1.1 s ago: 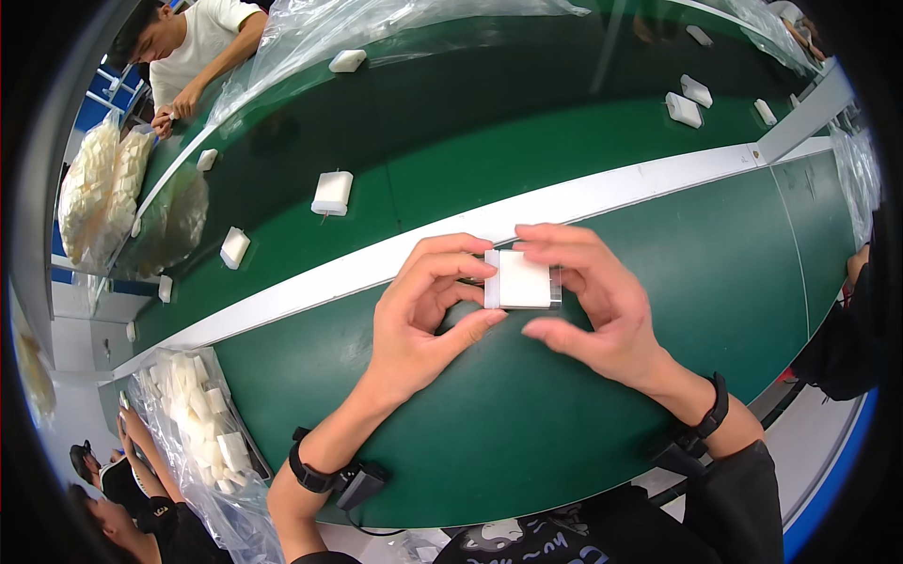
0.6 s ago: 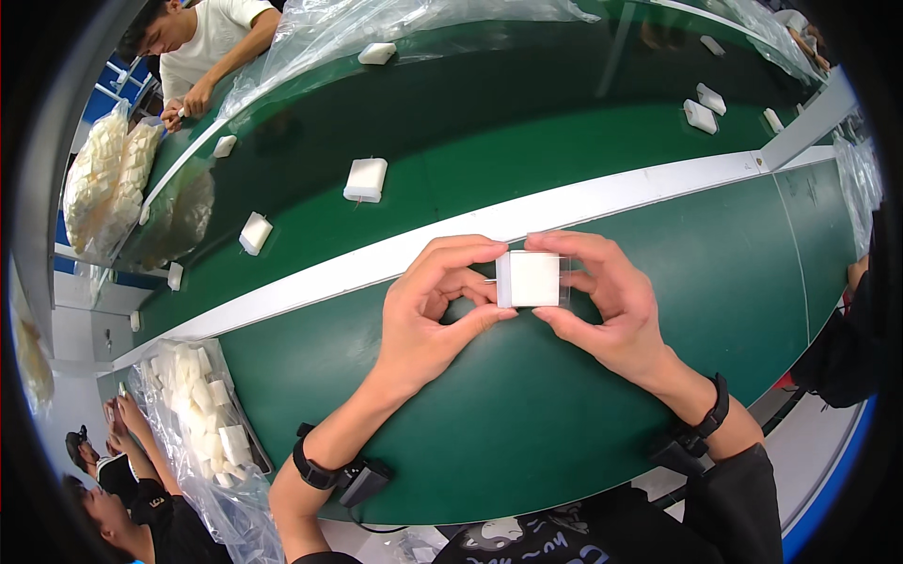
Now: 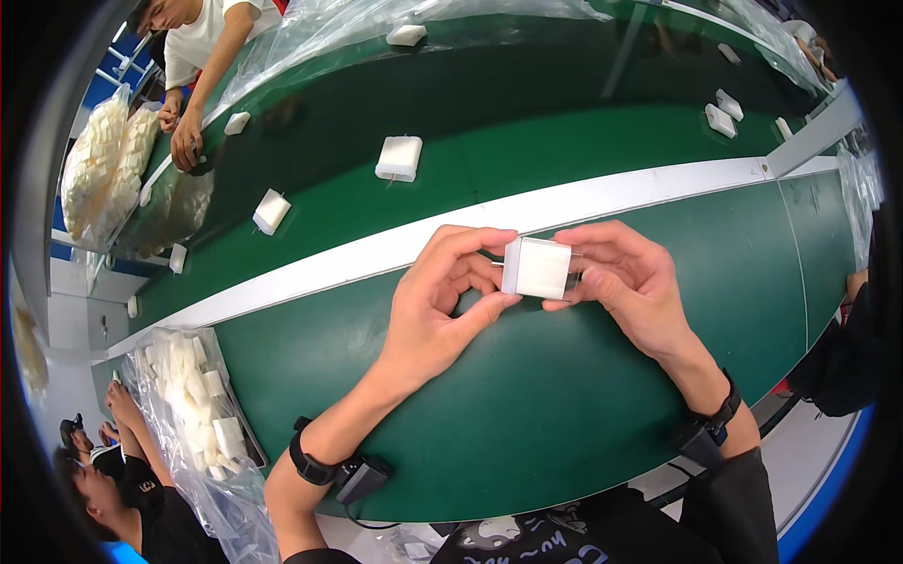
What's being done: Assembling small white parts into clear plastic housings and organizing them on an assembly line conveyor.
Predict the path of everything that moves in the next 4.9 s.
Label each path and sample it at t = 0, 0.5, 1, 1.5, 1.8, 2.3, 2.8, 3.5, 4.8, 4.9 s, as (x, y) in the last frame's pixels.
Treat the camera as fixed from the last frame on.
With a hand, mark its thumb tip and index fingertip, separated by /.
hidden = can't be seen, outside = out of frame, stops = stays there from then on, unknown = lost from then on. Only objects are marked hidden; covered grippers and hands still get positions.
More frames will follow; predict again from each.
white charger in clear plastic sleeve: (540, 268) (535, 277) (525, 280) (526, 296) (526, 302) (518, 282) (522, 295) (530, 308) (519, 331) (521, 331)
left hand: (509, 299)/(510, 239) (504, 305)/(507, 243) (492, 302)/(492, 257) (485, 313)/(494, 290) (489, 326)/(495, 298) (489, 296)/(482, 249) (482, 311)/(489, 287) (493, 315)/(505, 289) (499, 370)/(496, 294) (505, 371)/(499, 295)
right hand: (582, 272)/(558, 235) (567, 275)/(555, 252) (547, 297)/(541, 261) (536, 309)/(529, 281) (536, 315)/(528, 287) (532, 301)/(525, 255) (525, 304)/(527, 275) (534, 317)/(534, 292) (527, 359)/(517, 289) (531, 357)/(518, 290)

